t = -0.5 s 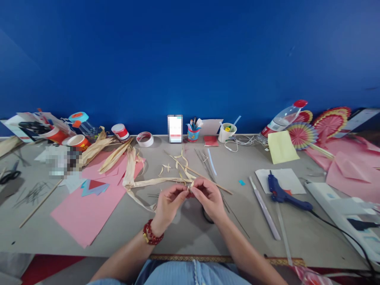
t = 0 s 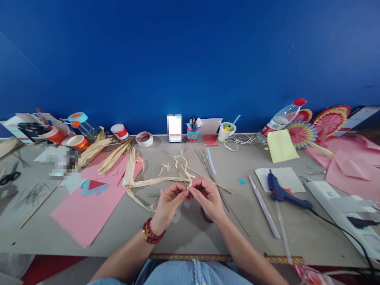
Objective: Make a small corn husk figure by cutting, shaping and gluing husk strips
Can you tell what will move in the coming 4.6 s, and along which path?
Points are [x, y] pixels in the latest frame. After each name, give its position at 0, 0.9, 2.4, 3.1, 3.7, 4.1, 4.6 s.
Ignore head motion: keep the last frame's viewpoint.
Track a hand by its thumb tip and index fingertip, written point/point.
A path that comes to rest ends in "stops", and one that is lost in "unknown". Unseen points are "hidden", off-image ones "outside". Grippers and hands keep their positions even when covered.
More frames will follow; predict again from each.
right hand: [191, 188]/[192, 191] [192, 195]/[191, 197] [186, 195]/[189, 199] stops

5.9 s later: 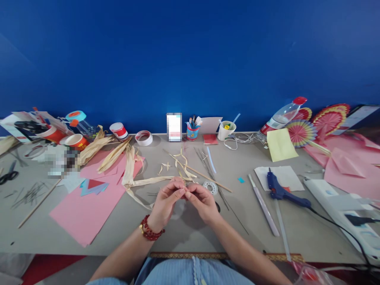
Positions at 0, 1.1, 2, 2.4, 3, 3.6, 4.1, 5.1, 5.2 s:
small corn husk piece on wire: [186, 189] [183, 188] [186, 187] [189, 190] [195, 191] stops
blue hot glue gun: [278, 189] [278, 189] [278, 189] [278, 189] [278, 189] [279, 189] [281, 190] [318, 188] [323, 188]
right hand: [188, 193]/[187, 195] [190, 192]/[189, 194] [193, 189]/[190, 190] [196, 192]/[191, 194] [279, 197]/[275, 186] [296, 202]/[282, 185] [295, 202]/[282, 189] unknown

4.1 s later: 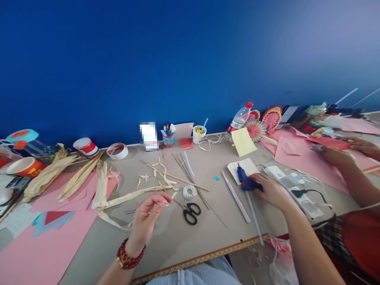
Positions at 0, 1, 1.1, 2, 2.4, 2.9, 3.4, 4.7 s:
blue hot glue gun: [246, 180] [268, 174] [271, 174] [268, 183] [270, 178] [277, 178] [277, 177] [210, 210]
left hand: [162, 202]/[164, 204] [162, 202]/[165, 203] [162, 202]/[165, 203] [161, 201]/[164, 203] [161, 202]/[164, 203] [162, 202]/[164, 203] [163, 202]/[165, 203] [170, 209]/[173, 211]

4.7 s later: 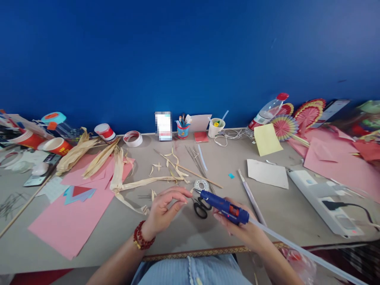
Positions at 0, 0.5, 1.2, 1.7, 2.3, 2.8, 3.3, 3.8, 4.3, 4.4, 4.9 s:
small corn husk piece on wire: [191, 192] [191, 192] [192, 193] [191, 192] [191, 192] [191, 193] [188, 193] [188, 193] [182, 190] [180, 190] [179, 189]
blue hot glue gun: [226, 208] [226, 209] [228, 209] [224, 209] [276, 186] [278, 191] stops
left hand: [183, 201]/[186, 203] [182, 201]/[186, 203] [182, 202]/[186, 204] [182, 202]/[186, 204] [179, 202]/[184, 205] [178, 199]/[180, 202] [176, 193]/[176, 196] [175, 193]/[176, 195] [176, 190]/[176, 190] stops
right hand: [215, 214]/[216, 213] [216, 215]/[216, 215] [217, 215]/[216, 214] [216, 214]/[217, 213] [273, 194]/[274, 188] [283, 198]/[285, 192] [201, 197]/[195, 198] [199, 192]/[193, 194] [187, 194]/[190, 195] [183, 194]/[186, 194] [181, 195]/[183, 195]

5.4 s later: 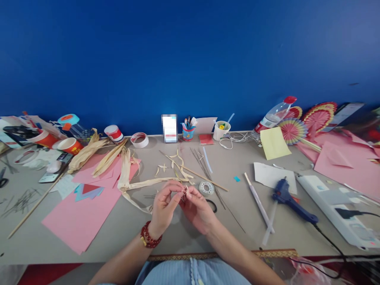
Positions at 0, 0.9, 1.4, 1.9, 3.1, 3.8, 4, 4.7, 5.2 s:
left hand: [181, 192]/[183, 194] [185, 199]/[189, 201] [183, 198]/[188, 199] [184, 201]/[193, 198] [186, 194]/[186, 193] [186, 194]/[186, 194] [185, 193]/[186, 194] [182, 192]/[183, 193] [181, 191]/[183, 192]

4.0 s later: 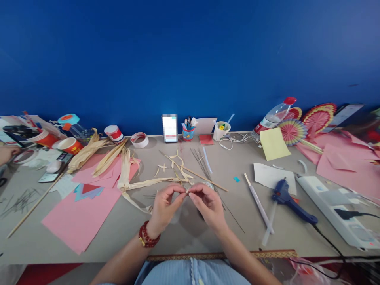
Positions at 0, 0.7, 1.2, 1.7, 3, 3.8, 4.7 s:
small corn husk piece on wire: [187, 192] [185, 190] [183, 189] [183, 188] [184, 185] stops
left hand: [184, 193]/[185, 194] [182, 192]/[183, 193] [181, 191]/[183, 192] [181, 192]/[183, 192] [184, 191]/[185, 190] [180, 188]/[181, 185] [181, 189]/[182, 185]
right hand: [192, 193]/[190, 193] [188, 193]/[188, 195] [186, 193]/[188, 193] [185, 191]/[188, 192] [185, 188]/[187, 189] stops

